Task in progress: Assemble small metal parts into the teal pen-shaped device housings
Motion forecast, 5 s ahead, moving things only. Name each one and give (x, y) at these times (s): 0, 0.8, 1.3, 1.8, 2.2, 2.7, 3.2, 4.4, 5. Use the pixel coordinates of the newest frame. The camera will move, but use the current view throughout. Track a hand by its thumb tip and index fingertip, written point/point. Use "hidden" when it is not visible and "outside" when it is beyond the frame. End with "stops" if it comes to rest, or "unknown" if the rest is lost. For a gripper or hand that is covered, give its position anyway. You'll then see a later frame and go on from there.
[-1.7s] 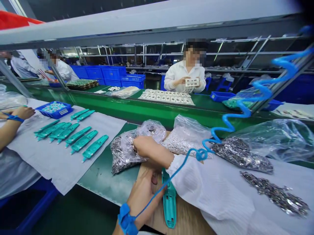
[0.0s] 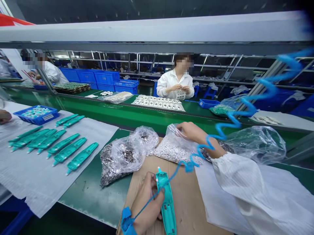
teal pen-shaped housing: (167, 201) (167, 204) (168, 203) (164, 200) (165, 203) (164, 203) (163, 202) (158, 193) (157, 192)
small wooden stick tool: hidden (214, 190) (199, 191) hidden hidden hidden (182, 191) (178, 193) (177, 192)
small white plastic part: hidden (192, 176) (183, 177) (175, 179) (168, 180) (167, 180) hidden hidden hidden
left hand: (166, 185)/(160, 185) (168, 187)/(162, 187) (168, 186)/(163, 186) (169, 187)/(163, 179) (169, 191)/(167, 190) (169, 192)/(167, 190) (169, 194)/(167, 191) (162, 184)/(164, 177) (160, 187)/(163, 179)
right hand: (177, 133)/(177, 136) (190, 177)/(188, 176) (178, 181)/(179, 183) (170, 179)/(168, 178) (167, 179)/(168, 183) (167, 180)/(167, 184) (166, 182)/(167, 188) (160, 178)/(161, 184) (160, 179)/(162, 185)

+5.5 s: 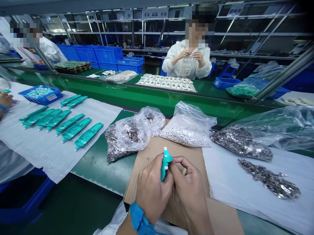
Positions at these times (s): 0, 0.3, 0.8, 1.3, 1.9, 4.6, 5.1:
teal pen-shaped housing: (165, 170) (161, 170) (163, 172) (161, 172) (168, 172) (156, 174) (157, 180)
small wooden stick tool: (184, 172) (186, 174) (186, 175) (186, 176) (188, 178) hidden hidden
left hand: (167, 168)/(171, 159) (166, 164)/(168, 159) (168, 167)/(169, 157) (168, 166)/(170, 162) (171, 175)/(174, 159) (157, 157)/(161, 153) (158, 161)/(162, 153)
right hand: (167, 159)/(168, 166) (169, 159)/(166, 162) (169, 161)/(167, 170) (170, 164)/(166, 170) (171, 166)/(169, 171) (189, 113)/(191, 117) (124, 141)/(126, 136)

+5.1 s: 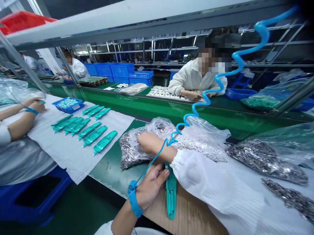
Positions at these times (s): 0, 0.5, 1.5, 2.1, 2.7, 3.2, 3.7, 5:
teal pen-shaped housing: (171, 189) (172, 188) (177, 184) (176, 184) (174, 182) stops
left hand: (172, 169)/(175, 163) (173, 169)/(172, 160) (171, 188)/(175, 184) (170, 187)/(174, 184) (168, 184)/(172, 182) (167, 185)/(172, 180) (166, 185)/(172, 184) (166, 186)/(172, 185)
right hand: (138, 147)/(139, 143) (141, 148)/(141, 143) (147, 148)/(147, 146) (150, 142)/(150, 144) (177, 183)/(176, 186) (177, 182)/(171, 183) unknown

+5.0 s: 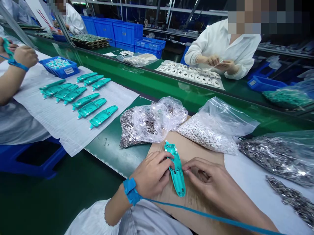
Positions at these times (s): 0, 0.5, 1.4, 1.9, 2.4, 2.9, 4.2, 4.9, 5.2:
teal pen-shaped housing: (175, 170) (175, 170) (177, 169) (176, 163) (177, 163) (177, 163) (176, 163) (177, 167) (176, 166)
left hand: (167, 171)/(174, 172) (167, 171)/(174, 171) (168, 171)/(174, 171) (169, 168)/(176, 167) (170, 166)/(175, 166) (169, 165)/(175, 165) (169, 166)/(175, 165) (169, 170)/(177, 169) (169, 170)/(176, 170)
right hand: (186, 169)/(181, 171) (185, 171)/(178, 173) (191, 170)/(180, 166) (295, 205)/(286, 199) (287, 199)/(282, 193) (304, 203)/(293, 199) (286, 195)/(279, 191) (202, 196)/(200, 202) (192, 191)/(187, 196)

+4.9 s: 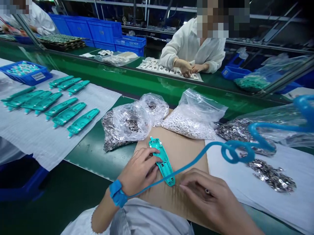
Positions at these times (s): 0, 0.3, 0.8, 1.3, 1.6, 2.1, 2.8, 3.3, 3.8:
teal pen-shaped housing: (162, 161) (161, 161) (162, 162) (166, 169) (166, 169) (166, 168) (166, 168) (165, 168) (163, 167)
small wooden stick tool: (208, 191) (205, 187) (200, 181) (180, 160) (178, 161) (176, 163) (174, 167) hidden hidden
left hand: (155, 166)/(162, 164) (155, 166)/(162, 165) (156, 167)/(162, 165) (167, 181)/(166, 171) (166, 181)/(167, 171) (167, 180)/(166, 173) (166, 178)/(166, 171) (165, 176)/(164, 172) (165, 177)/(165, 175)
right hand: (184, 185)/(183, 191) (177, 182)/(173, 187) (184, 176)/(179, 172) (186, 132)/(177, 134) (182, 137)/(174, 141) (171, 144)/(169, 148) (182, 145)/(177, 147) (171, 151)/(171, 158) (166, 164)/(168, 176)

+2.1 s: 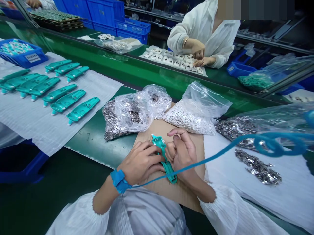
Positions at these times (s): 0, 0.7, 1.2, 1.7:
right hand: (173, 136)/(170, 140) (184, 137)/(180, 139) (173, 143)/(173, 149) (166, 155)/(168, 166)

